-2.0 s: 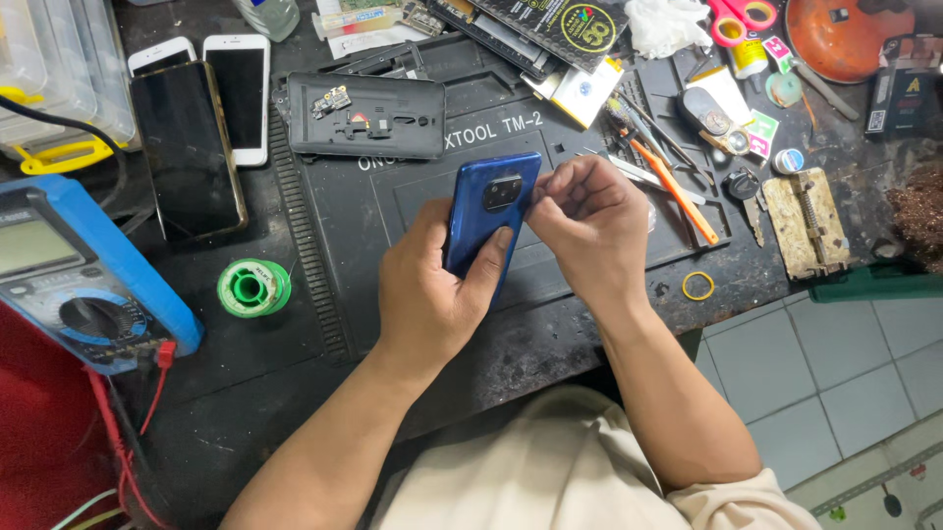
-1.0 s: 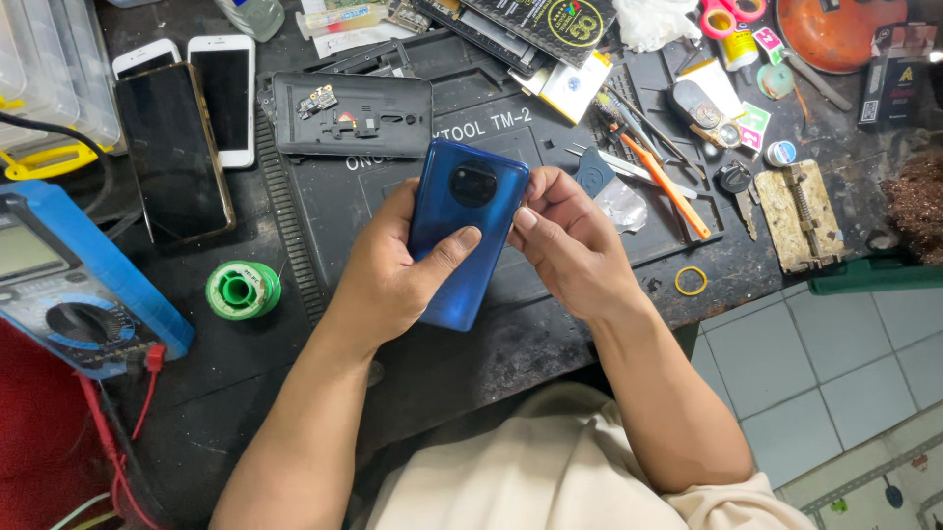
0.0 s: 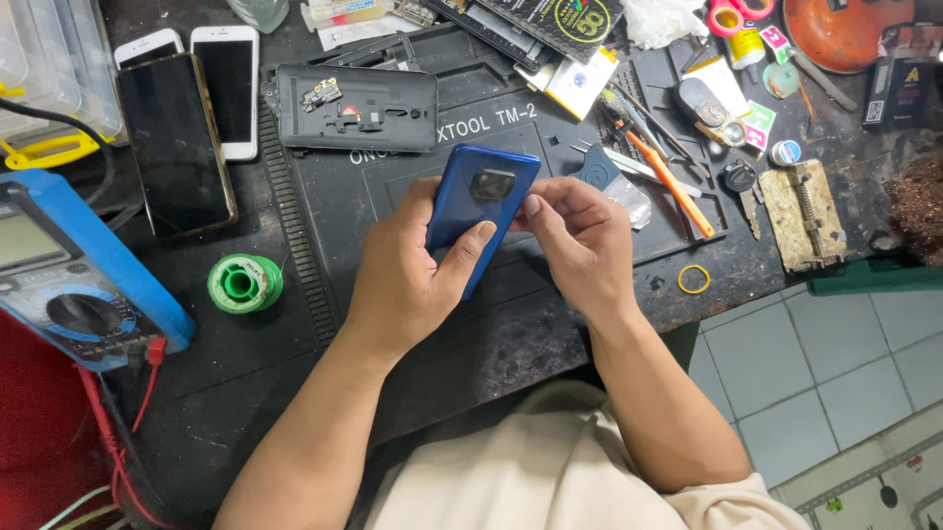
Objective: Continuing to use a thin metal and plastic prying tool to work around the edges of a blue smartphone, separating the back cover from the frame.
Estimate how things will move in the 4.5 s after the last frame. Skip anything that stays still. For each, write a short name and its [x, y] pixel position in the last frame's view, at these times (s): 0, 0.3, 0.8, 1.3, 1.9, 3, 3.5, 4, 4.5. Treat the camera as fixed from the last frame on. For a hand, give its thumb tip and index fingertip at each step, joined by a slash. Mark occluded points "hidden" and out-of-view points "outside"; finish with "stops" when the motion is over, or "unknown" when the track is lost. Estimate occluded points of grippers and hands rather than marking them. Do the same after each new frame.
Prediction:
blue smartphone: [474, 216] [478, 221] [483, 220] [477, 217] [469, 222] [347, 182] [370, 186] [422, 206] [447, 228]
metal prying tool with blue-gray plastic handle: [613, 184] [613, 184] [613, 184] [613, 184] hidden hidden hidden [608, 190] [628, 226]
small SIM card tray: hidden hidden hidden hidden [534, 193] [484, 129] stops
left hand: [484, 217]/[461, 202] [484, 222]/[464, 205] [488, 221]/[467, 201] [487, 214]/[461, 198] [482, 214]/[461, 194] [354, 166]/[338, 144] [382, 172]/[360, 143] [449, 196]/[414, 175] [483, 238]/[446, 182]
right hand: [530, 200]/[517, 193] [530, 200]/[527, 197] [538, 202]/[533, 202] [536, 186]/[529, 195] [553, 189]/[554, 198] [502, 142]/[488, 112] [509, 136]/[511, 139] [615, 173]/[648, 149] [621, 236]/[637, 222]

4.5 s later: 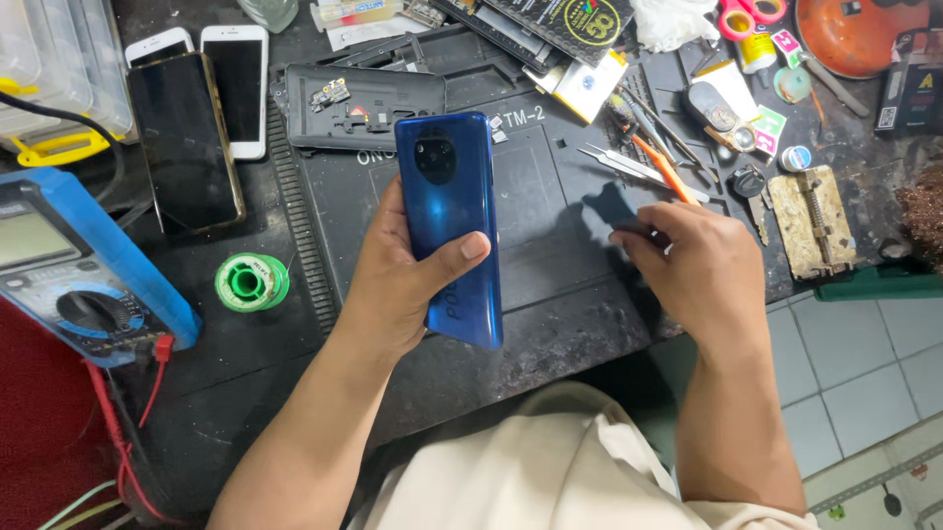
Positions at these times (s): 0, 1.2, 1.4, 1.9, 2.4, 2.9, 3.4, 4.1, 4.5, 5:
blue smartphone: [452, 228] [434, 285] [460, 281] [467, 282] [465, 288] [471, 283] [471, 283] [480, 292] stops
metal prying tool with blue-gray plastic handle: [634, 228] [543, 370] [538, 378] [544, 383] [560, 379] [565, 381] [562, 380] [603, 365] [589, 360] [606, 355]
left hand: [489, 239]/[453, 182] [496, 295]/[462, 269] [490, 290]/[471, 269] [475, 291]/[473, 283] [492, 304]/[479, 294] [471, 293]/[482, 291] [469, 292]/[483, 289] [497, 293]/[504, 284] [500, 290]/[502, 279] [515, 294]/[515, 275]
right hand: [626, 237]/[642, 224] [522, 331]/[535, 324] [534, 342]/[533, 338] [544, 344]/[543, 341] [560, 342]/[546, 323] [554, 339]/[548, 331] [550, 338]/[547, 332] [587, 331]/[576, 318] [574, 328]/[561, 316] [582, 323]/[577, 313]

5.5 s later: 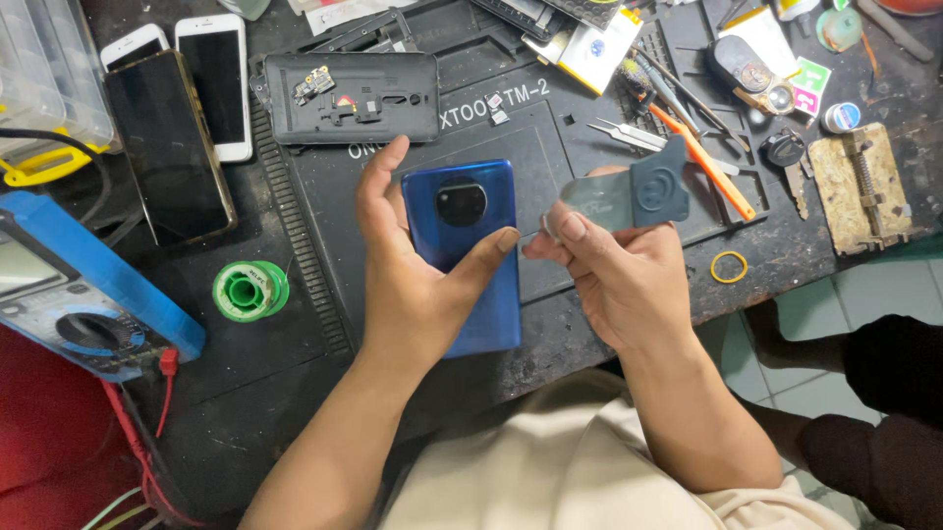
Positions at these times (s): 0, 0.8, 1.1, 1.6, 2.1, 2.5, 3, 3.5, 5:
blue smartphone: [466, 256] [481, 255] [481, 255] [481, 255] [481, 255] [474, 247] [484, 257] [510, 242] [516, 345]
metal prying tool with blue-gray plastic handle: [622, 199] [624, 225] [609, 235] [593, 253] [595, 232] [630, 208] [671, 211] [669, 213] [598, 412]
left hand: [507, 231]/[401, 145] [533, 251]/[552, 237] [532, 249]/[527, 266] [538, 265]/[533, 277] [532, 246]/[526, 259] [515, 256]/[461, 193] [502, 256]/[470, 240] [542, 273]/[491, 200] [510, 344]/[498, 355]
right hand: [562, 220]/[567, 246] [574, 230]/[567, 230] [581, 237]/[555, 235] [569, 258]/[568, 278] [556, 255]/[551, 263] [586, 225]/[572, 260] [617, 250]/[611, 262] [617, 249]/[606, 250] [596, 351]/[607, 339]

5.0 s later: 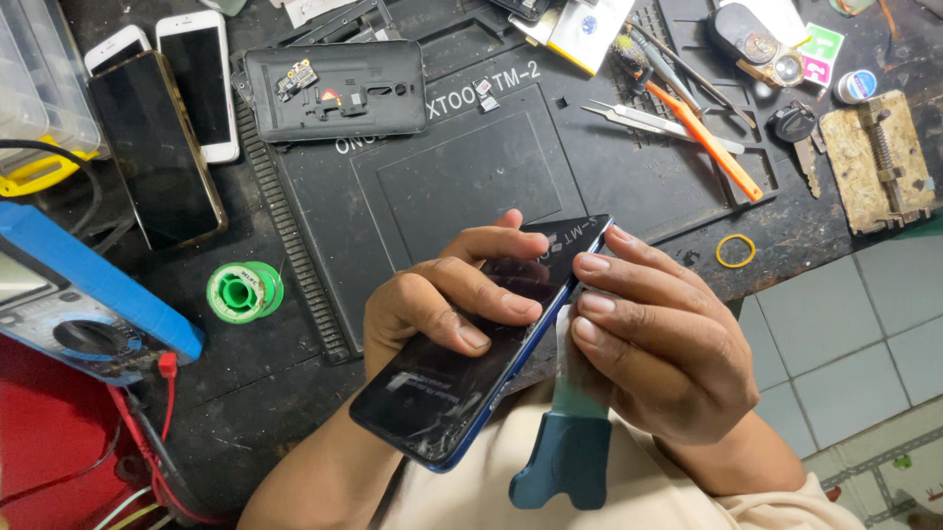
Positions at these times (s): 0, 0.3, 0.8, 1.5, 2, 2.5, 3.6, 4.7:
blue smartphone: [483, 342] [481, 332] [479, 319] [487, 273] [467, 245] [475, 253] [466, 256] [463, 296]
metal prying tool with blue-gray plastic handle: [575, 408] [616, 388] [643, 345] [636, 253] [563, 195] [573, 211] [570, 201] [628, 282]
left hand: [474, 341]/[465, 352] [471, 337]/[476, 345] [487, 326]/[494, 330] [538, 285]/[502, 257] [496, 224]/[486, 211] [509, 226]/[500, 213] [497, 215]/[487, 207] [515, 307]/[524, 274]
right hand: [574, 344]/[583, 332] [607, 336]/[579, 301] [660, 325]/[572, 283] [577, 263]/[564, 251] [543, 214]/[564, 246] [539, 229]/[560, 266] [544, 220]/[568, 257] [566, 315]/[561, 311]

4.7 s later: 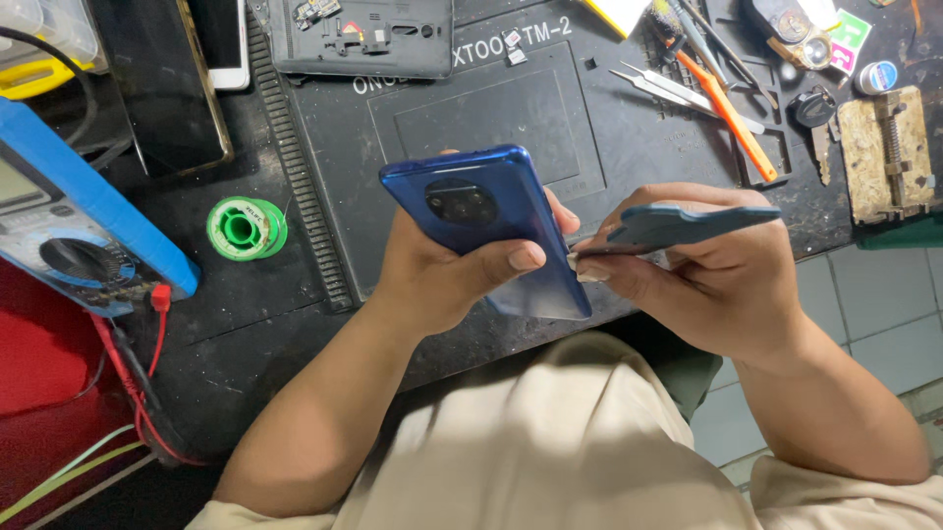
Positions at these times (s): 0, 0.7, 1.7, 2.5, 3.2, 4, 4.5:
blue smartphone: [494, 233] [473, 229] [531, 219] [492, 150] [482, 189] [500, 237] [492, 227]
metal prying tool with blue-gray plastic handle: [656, 234] [630, 267] [551, 258] [705, 132] [610, 338] [641, 329] [683, 307]
left hand: [544, 249]/[551, 220] [541, 269]/[500, 221] [486, 232]/[510, 206] [516, 161]/[482, 100] [533, 223]/[474, 173] [475, 221]/[480, 231] [460, 226]/[492, 222]
right hand: [590, 264]/[583, 262] [570, 262]/[587, 230] [591, 211]/[574, 207] [637, 166]/[633, 175] [612, 273]/[618, 260] [644, 287]/[621, 265] [648, 253]/[630, 254]

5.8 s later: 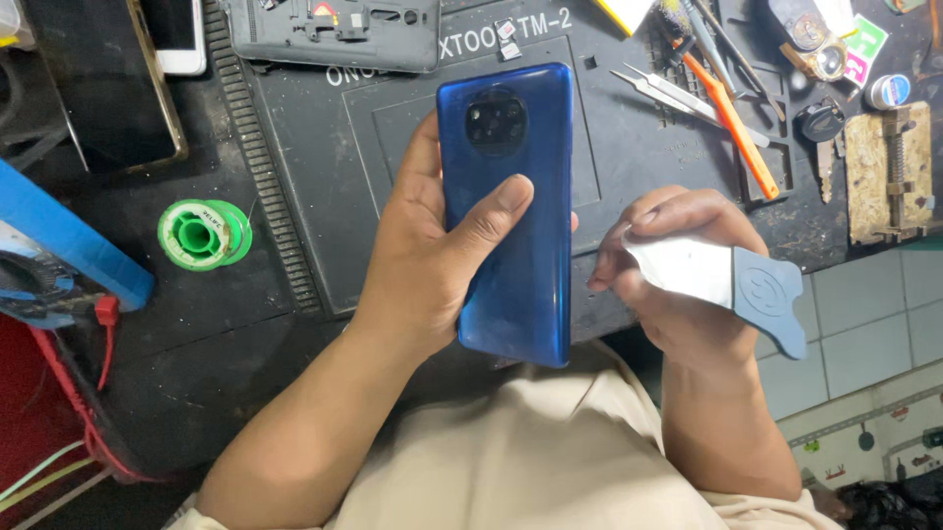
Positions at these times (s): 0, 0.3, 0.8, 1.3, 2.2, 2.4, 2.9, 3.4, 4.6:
blue smartphone: [510, 213] [516, 216] [526, 229] [508, 209] [510, 205] [515, 208] [512, 203] [517, 220] [505, 193]
metal prying tool with blue-gray plastic handle: [722, 280] [722, 263] [719, 229] [653, 203] [687, 243] [684, 247] [681, 268] [671, 331] [743, 292]
left hand: [522, 185]/[488, 110] [540, 206]/[481, 86] [555, 235]/[487, 98] [539, 207]/[473, 114] [552, 218]/[468, 107] [556, 217]/[469, 108] [558, 219]/[464, 116] [558, 255]/[455, 164] [559, 224]/[469, 133]
right hand: [623, 282]/[645, 237] [666, 265]/[660, 181] [661, 245]/[641, 198] [610, 214]/[601, 247] [597, 229]/[611, 241] [594, 231]/[622, 243] [593, 236]/[635, 266] [598, 260]/[634, 286] [738, 304]/[670, 251]

